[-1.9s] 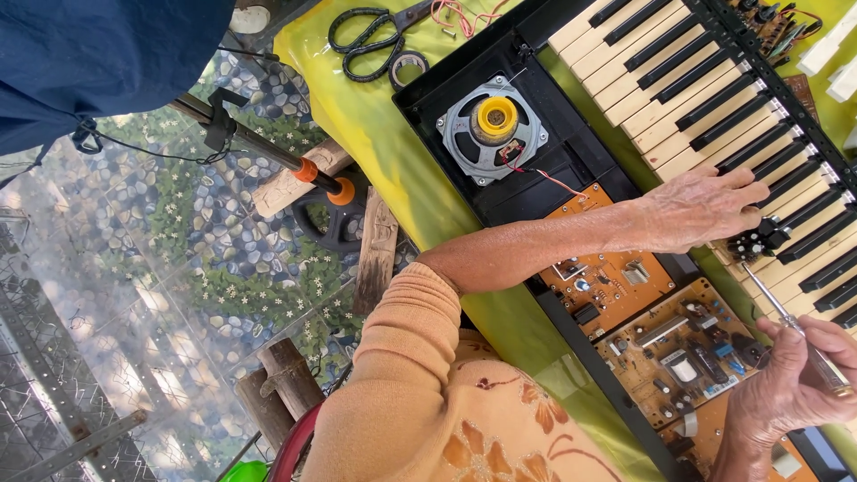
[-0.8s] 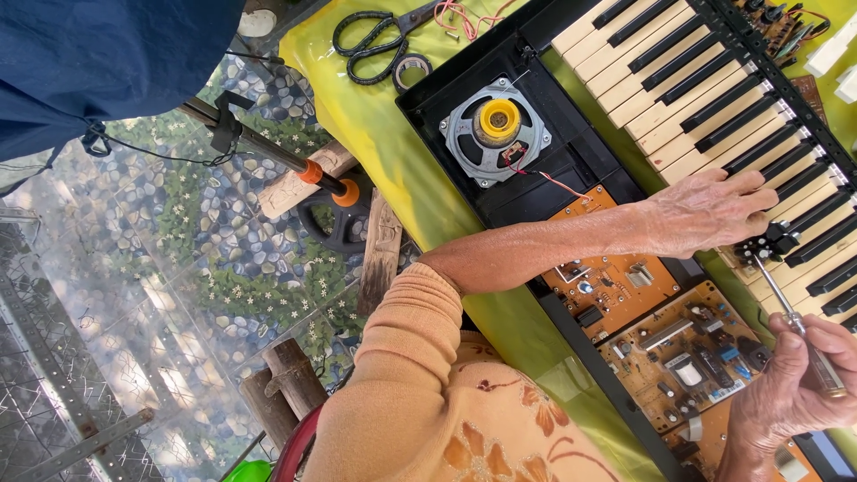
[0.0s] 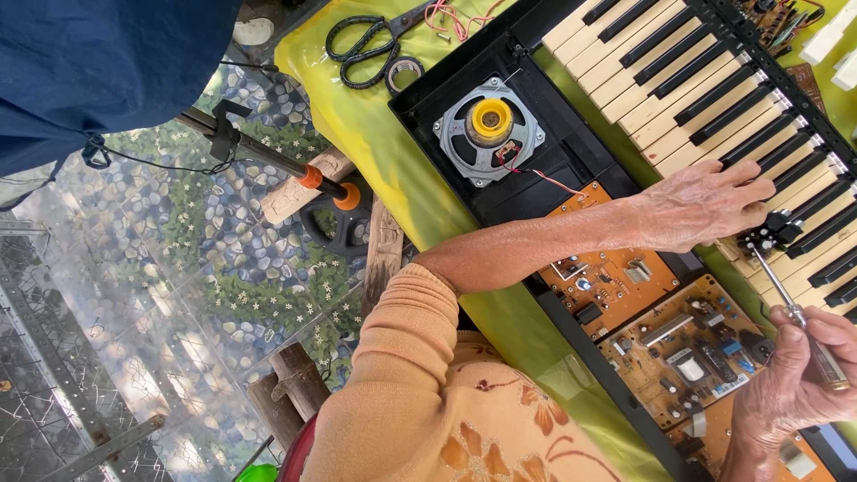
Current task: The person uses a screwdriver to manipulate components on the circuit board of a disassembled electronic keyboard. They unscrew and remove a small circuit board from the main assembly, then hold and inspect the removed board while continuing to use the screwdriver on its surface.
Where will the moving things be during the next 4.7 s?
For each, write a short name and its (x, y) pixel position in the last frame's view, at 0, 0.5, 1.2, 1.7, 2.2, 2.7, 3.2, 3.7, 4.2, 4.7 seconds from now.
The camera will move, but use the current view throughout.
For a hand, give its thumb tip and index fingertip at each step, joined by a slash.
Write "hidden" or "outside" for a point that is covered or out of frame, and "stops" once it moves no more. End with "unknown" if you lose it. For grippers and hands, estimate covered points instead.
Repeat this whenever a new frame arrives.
clear-handled screwdriver: (799, 319) (796, 318) (796, 319) (792, 317) (791, 316) (798, 321) (824, 327) (854, 339) (843, 335) (837, 337)
small brown circuit board with black jacks: (751, 234) (751, 234) (755, 231) (752, 244) (749, 244) (752, 242) (761, 240) (770, 244) stops
left hand: (716, 215)/(758, 204) (712, 212)/(758, 205) (719, 223)/(750, 208) (700, 211)/(752, 224) (698, 207)/(756, 222) (701, 245)/(757, 225) (721, 247)/(763, 226) (730, 247)/(782, 227) stops
right hand: (799, 321)/(814, 325) (795, 321)/(809, 322) (793, 320)/(813, 325) (793, 318)/(813, 328) (785, 317)/(806, 324) (791, 320)/(809, 326) (816, 326)/(833, 335) (851, 339)/outside (836, 332)/(849, 343) (835, 331)/(845, 341)

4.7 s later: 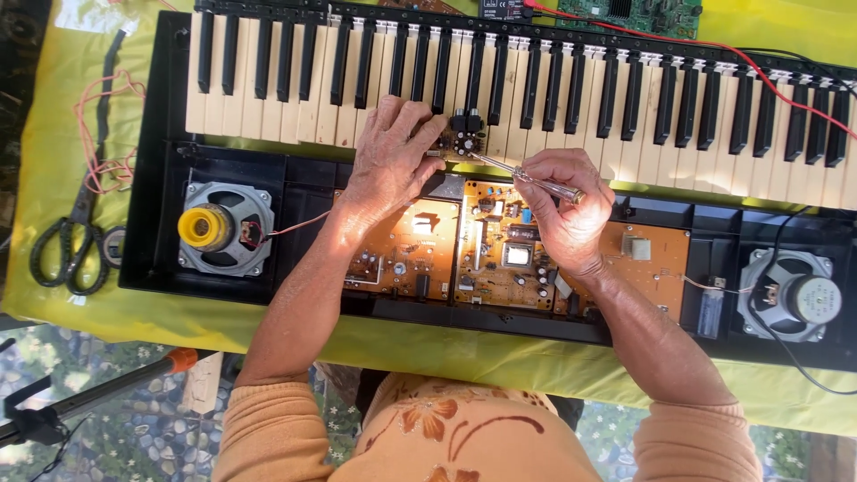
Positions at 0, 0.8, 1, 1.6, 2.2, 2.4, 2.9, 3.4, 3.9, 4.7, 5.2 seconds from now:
small brown circuit board with black jacks: (455, 138) (455, 136) (452, 138) (450, 136) (459, 133) (464, 125) (461, 129) (463, 133) (462, 133) (468, 136) (478, 156)
left hand: (442, 161)/(442, 125) (447, 165)/(438, 120) (445, 167)/(433, 123) (442, 164)/(440, 125) (444, 157)/(444, 114) (447, 151)/(449, 106) (452, 155)/(448, 109) (451, 156)/(448, 115) (451, 159)/(449, 116) (456, 164)/(457, 118) (466, 177)/(470, 142)

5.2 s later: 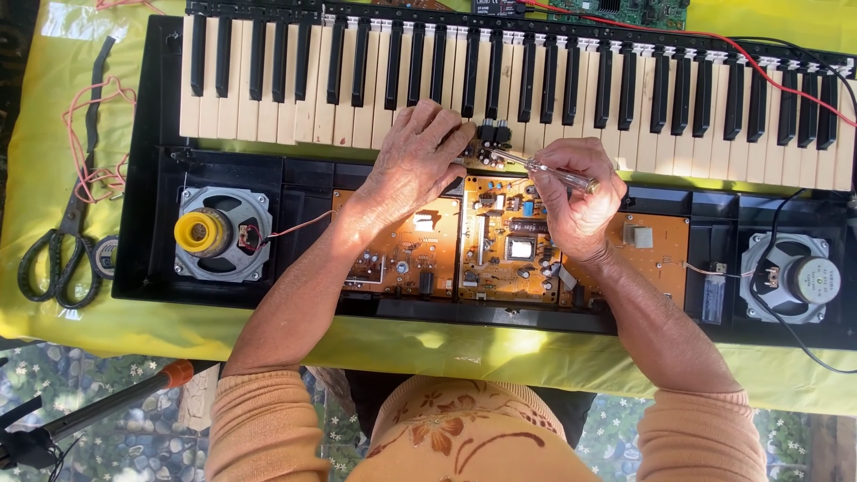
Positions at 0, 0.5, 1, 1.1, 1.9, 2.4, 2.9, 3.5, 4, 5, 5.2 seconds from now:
clear-handled screwdriver: (542, 169) (567, 173) (574, 169) (573, 169) (593, 207) (567, 211) (580, 216) (576, 214) (588, 211) (609, 150) (601, 145)
small brown circuit board with black jacks: (481, 149) (492, 162) (492, 168) (490, 168) (493, 182) (496, 182) (500, 185) (498, 182) (496, 183) (486, 174) (486, 176)
left hand: (469, 170)/(473, 135) (479, 180)/(482, 153) (478, 181)/(476, 161) (478, 181)/(476, 161) (480, 197)/(480, 169) (484, 200)/(484, 170) (485, 200)/(488, 175) (487, 196)/(487, 172) (481, 198)/(483, 175) (484, 194)/(474, 162) (487, 196)/(478, 163)
right hand: (537, 164)/(547, 160) (569, 159)/(577, 156) (578, 155)/(579, 153) (577, 156)/(576, 156) (584, 178)/(578, 202) (558, 197)/(559, 213) (576, 195)/(574, 216) (578, 195)/(569, 214) (593, 193)/(579, 214) (601, 136)/(609, 139) (584, 136)/(609, 131)

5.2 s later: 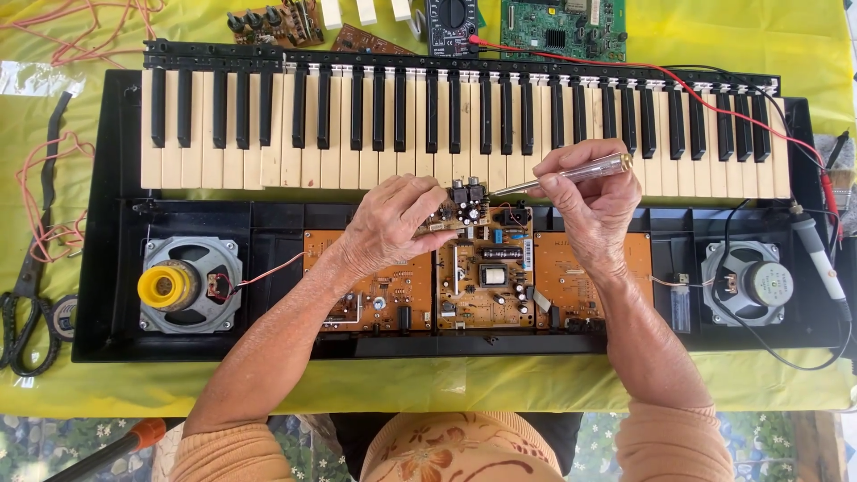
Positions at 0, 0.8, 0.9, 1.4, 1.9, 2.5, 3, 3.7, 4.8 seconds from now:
clear-handled screwdriver: (558, 178) (574, 174) (578, 174) (558, 185) (557, 191) (556, 206) (550, 220) (561, 224) (500, 242)
right hand: (542, 171)/(565, 165) (581, 154)/(598, 155) (582, 156)/(602, 157) (540, 175)/(572, 173) (529, 177)/(559, 181) (527, 182)/(545, 204) (529, 189)/(542, 213) (540, 198)/(559, 223) (472, 246)/(489, 242)

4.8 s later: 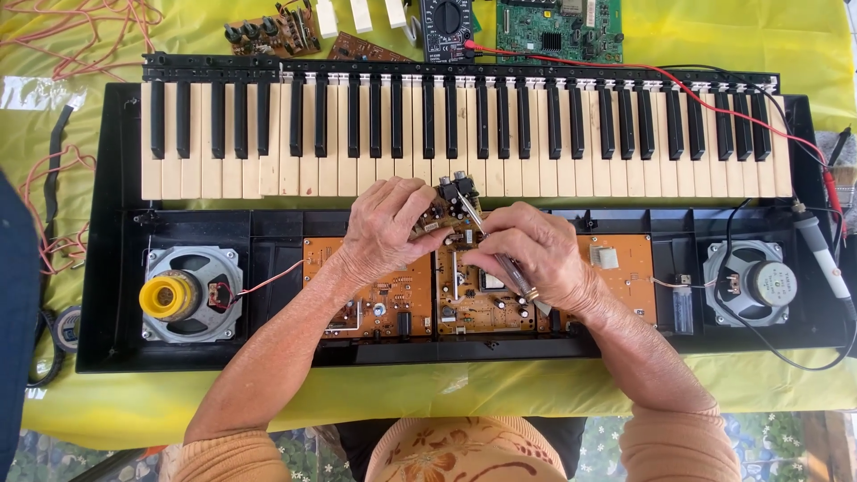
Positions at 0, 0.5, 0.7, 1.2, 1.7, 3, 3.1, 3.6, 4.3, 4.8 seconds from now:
small brown circuit board with black jacks: (446, 206) (438, 201) (436, 198) (428, 188) (425, 187) (425, 195) (423, 191) (426, 193) (426, 194) (432, 203)
left hand: (456, 223)/(436, 198) (450, 216)/(425, 191) (450, 213)/(425, 189) (441, 208)/(413, 160) (437, 201)/(410, 159) (437, 207)/(414, 168) (435, 204)/(410, 165) (441, 211)/(414, 167) (441, 211)/(416, 167) (446, 221)/(425, 174)
right hand: (469, 253)/(485, 248) (483, 246)/(475, 235) (484, 247)/(475, 232) (480, 270)/(471, 244) (486, 262)/(478, 241) (505, 268)/(493, 255) (500, 269)/(493, 257) (505, 262)/(497, 256) stops

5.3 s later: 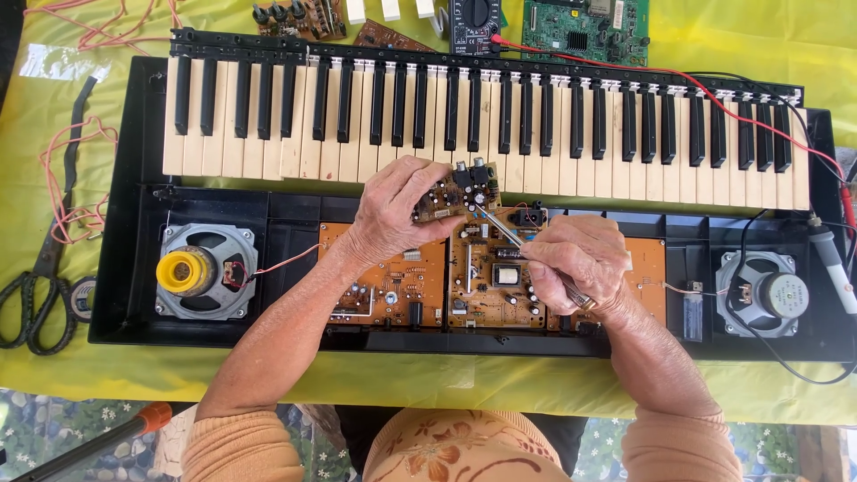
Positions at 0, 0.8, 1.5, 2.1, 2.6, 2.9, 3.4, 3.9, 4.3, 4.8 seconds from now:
clear-handled screwdriver: (533, 256) (507, 259) (517, 262) (523, 250) (524, 251) (524, 252) (516, 255) stops
small brown circuit board with black jacks: (457, 194) (460, 196) (466, 206) (472, 214) stops
left hand: (468, 214)/(453, 166) (469, 215)/(456, 170) (476, 225)/(464, 180) (479, 227)/(471, 187) (479, 233)/(473, 196) stops
right hand: (535, 264)/(523, 258) (504, 268)/(495, 259) (524, 264)/(514, 260) (519, 249)/(513, 250) (518, 246)/(515, 252) (514, 246)/(514, 253) (512, 249)/(507, 255) (512, 259)/(506, 262) stops

